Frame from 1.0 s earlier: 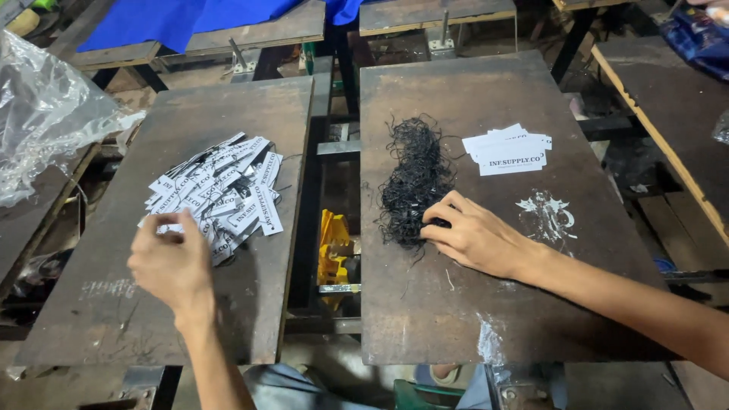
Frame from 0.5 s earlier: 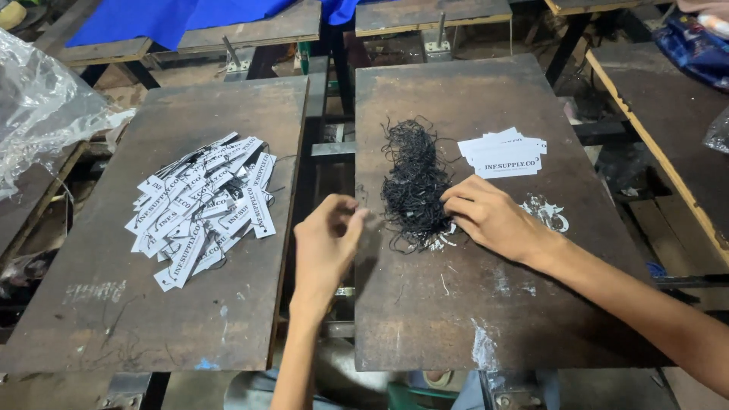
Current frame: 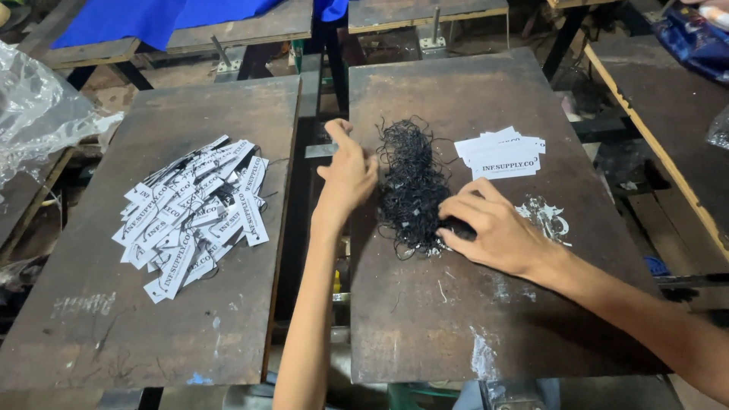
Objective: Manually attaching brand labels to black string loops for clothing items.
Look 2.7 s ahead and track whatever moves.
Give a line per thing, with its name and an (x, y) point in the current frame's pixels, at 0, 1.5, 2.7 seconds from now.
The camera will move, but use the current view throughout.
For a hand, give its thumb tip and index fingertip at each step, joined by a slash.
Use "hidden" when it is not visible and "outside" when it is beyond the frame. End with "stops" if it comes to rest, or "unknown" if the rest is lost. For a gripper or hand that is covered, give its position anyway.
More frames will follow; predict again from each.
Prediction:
left hand: (372, 160)/(357, 135) (400, 190)/(403, 178) (390, 208)/(412, 180)
right hand: (442, 231)/(441, 218) (460, 160)/(449, 149) (453, 151)/(445, 141)

